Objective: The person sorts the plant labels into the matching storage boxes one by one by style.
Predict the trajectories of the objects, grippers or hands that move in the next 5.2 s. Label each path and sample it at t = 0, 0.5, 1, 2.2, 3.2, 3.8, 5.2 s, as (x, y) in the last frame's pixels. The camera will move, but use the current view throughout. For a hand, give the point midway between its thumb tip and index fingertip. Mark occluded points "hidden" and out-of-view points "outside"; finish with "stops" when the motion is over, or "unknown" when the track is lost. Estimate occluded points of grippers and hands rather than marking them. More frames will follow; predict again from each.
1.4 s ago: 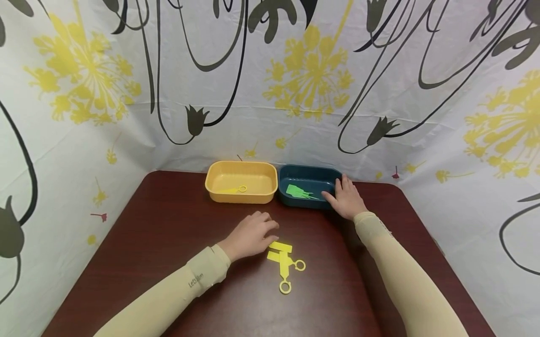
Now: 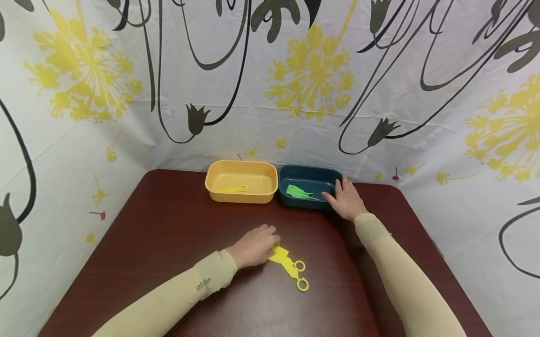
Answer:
yellow plant label with ring: (277, 249) (274, 249) (273, 247) (265, 215) (247, 185) (245, 178) (237, 174)
left hand: (279, 250) (278, 250) (280, 247) (270, 217) (250, 184) (245, 179) (234, 175)

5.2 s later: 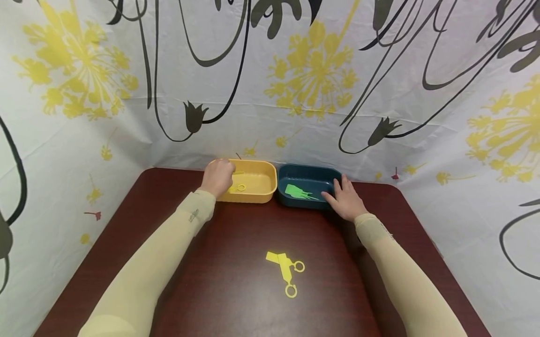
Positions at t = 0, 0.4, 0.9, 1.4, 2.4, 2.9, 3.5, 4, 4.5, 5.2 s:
yellow plant label with ring: (235, 173) (235, 174) (233, 174) (235, 181) (237, 186) (228, 187) stops
left hand: (233, 175) (231, 175) (231, 177) (231, 179) (233, 183) (235, 179) (246, 176) (253, 175) (262, 181) (274, 201)

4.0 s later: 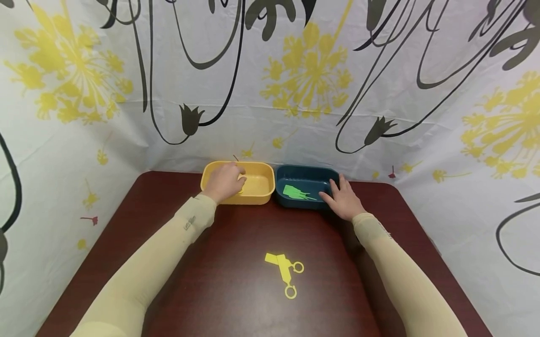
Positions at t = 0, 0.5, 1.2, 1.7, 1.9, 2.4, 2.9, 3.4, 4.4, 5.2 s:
left hand: (250, 176) (260, 182) (272, 202) (278, 222) (281, 230) (287, 248) (289, 258) (291, 265) stops

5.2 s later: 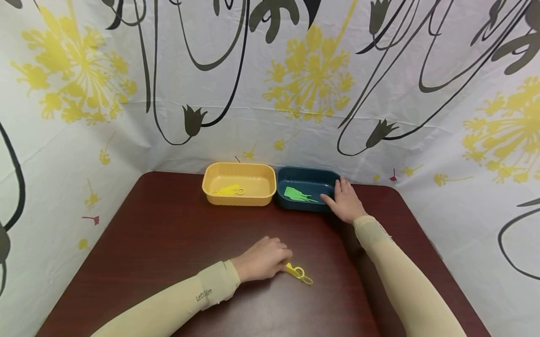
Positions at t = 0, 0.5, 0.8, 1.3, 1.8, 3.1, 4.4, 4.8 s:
yellow plant label with ring: (295, 273) (294, 268) (294, 267) (292, 249) (290, 232) (275, 199) (252, 188) (248, 187)
left hand: (289, 268) (288, 261) (287, 259) (286, 244) (285, 229) (272, 200) (250, 188) (246, 187)

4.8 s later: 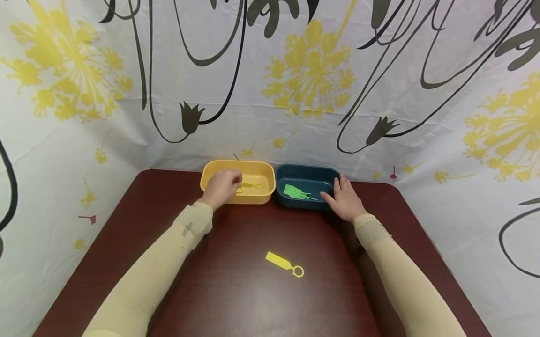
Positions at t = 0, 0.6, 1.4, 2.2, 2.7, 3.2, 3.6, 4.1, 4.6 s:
yellow plant label with ring: (247, 185) (243, 187) (238, 189) stops
left hand: (245, 185) (241, 187) (236, 187) (233, 186) (234, 184) (234, 182) (235, 183) (237, 183) (240, 183)

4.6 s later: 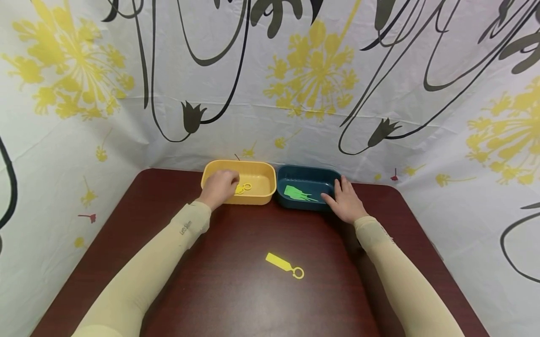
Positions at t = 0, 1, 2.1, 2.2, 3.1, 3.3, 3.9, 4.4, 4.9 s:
left hand: (241, 183) (255, 186) (272, 210) (274, 212) (284, 233) (286, 239) (288, 249) stops

